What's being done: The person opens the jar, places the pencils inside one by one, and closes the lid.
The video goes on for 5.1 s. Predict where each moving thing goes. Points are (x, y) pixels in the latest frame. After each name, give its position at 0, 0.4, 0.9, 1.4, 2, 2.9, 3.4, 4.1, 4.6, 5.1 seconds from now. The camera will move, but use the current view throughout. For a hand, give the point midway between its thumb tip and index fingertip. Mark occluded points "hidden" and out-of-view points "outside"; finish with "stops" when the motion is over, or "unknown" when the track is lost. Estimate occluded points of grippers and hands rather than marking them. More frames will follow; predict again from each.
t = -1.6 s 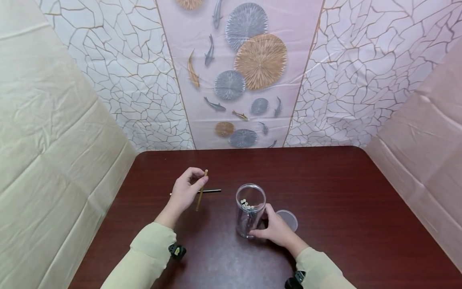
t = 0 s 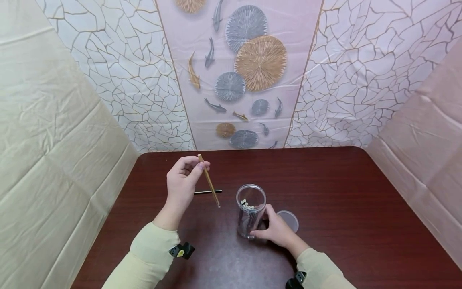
yellow pencil: (209, 181) (207, 175) (209, 171) (220, 175) (236, 188) (242, 196) (245, 199) (250, 201) (255, 202) (255, 202)
left hand: (208, 163) (201, 158) (198, 157) (209, 160) (233, 181) (245, 190) (249, 193) (255, 197) (236, 183) (230, 181)

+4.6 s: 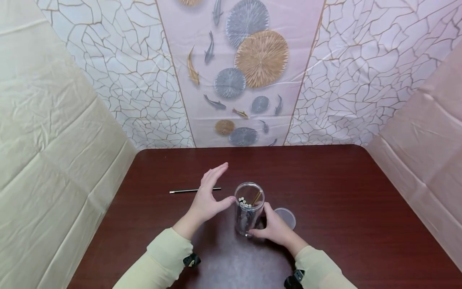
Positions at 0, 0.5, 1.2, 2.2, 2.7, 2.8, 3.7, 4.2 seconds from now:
left hand: (235, 182) (229, 179) (223, 181) (219, 187) (219, 190) (219, 189) (218, 194) (218, 197)

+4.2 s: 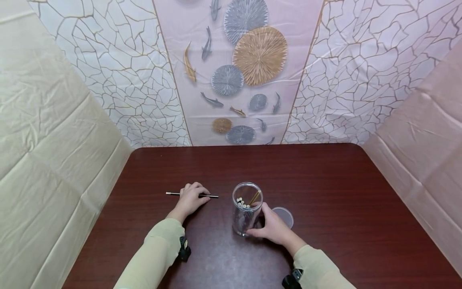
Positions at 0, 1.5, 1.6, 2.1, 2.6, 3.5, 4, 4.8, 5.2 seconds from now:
black pencil: (192, 195) (205, 181) (207, 180) (208, 179) (211, 175) (221, 171) (231, 184) (238, 188) (241, 194)
left hand: (215, 196) (218, 176) (218, 174) (217, 165) (209, 156) (215, 158) (226, 167) (239, 182) (244, 187)

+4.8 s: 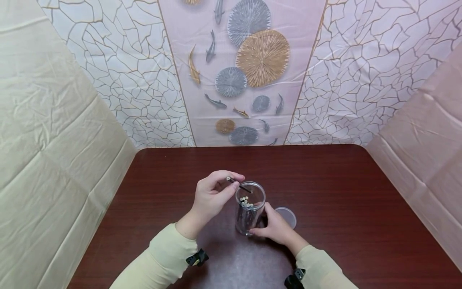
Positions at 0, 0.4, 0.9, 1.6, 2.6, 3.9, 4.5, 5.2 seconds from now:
black pencil: (241, 186) (244, 192) (244, 196) (247, 202) hidden hidden hidden hidden
left hand: (242, 181) (247, 186) (247, 188) (254, 195) (251, 191) (243, 196) (247, 198) (255, 205)

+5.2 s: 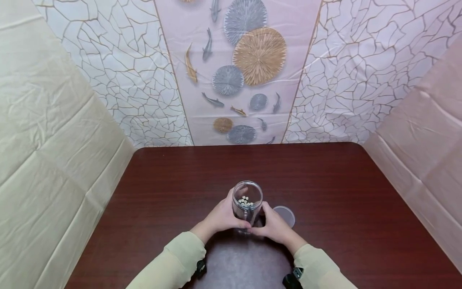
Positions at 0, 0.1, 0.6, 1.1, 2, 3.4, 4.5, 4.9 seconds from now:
round translucent jar lid: (283, 218) (283, 218) (283, 218) (283, 218) (283, 218) (282, 217) (281, 196) (276, 192)
right hand: (256, 217) (256, 217) (255, 216) (257, 216) (275, 214) (282, 214) (281, 193) (275, 188)

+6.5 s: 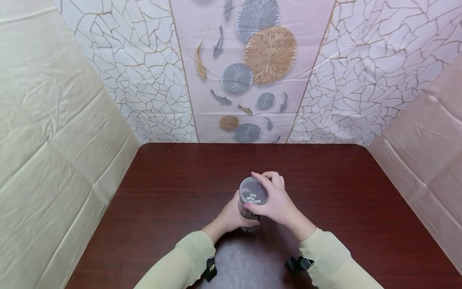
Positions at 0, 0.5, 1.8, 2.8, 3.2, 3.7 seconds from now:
right hand: (252, 189) (256, 189) (257, 188) (270, 182) (253, 187) (258, 183)

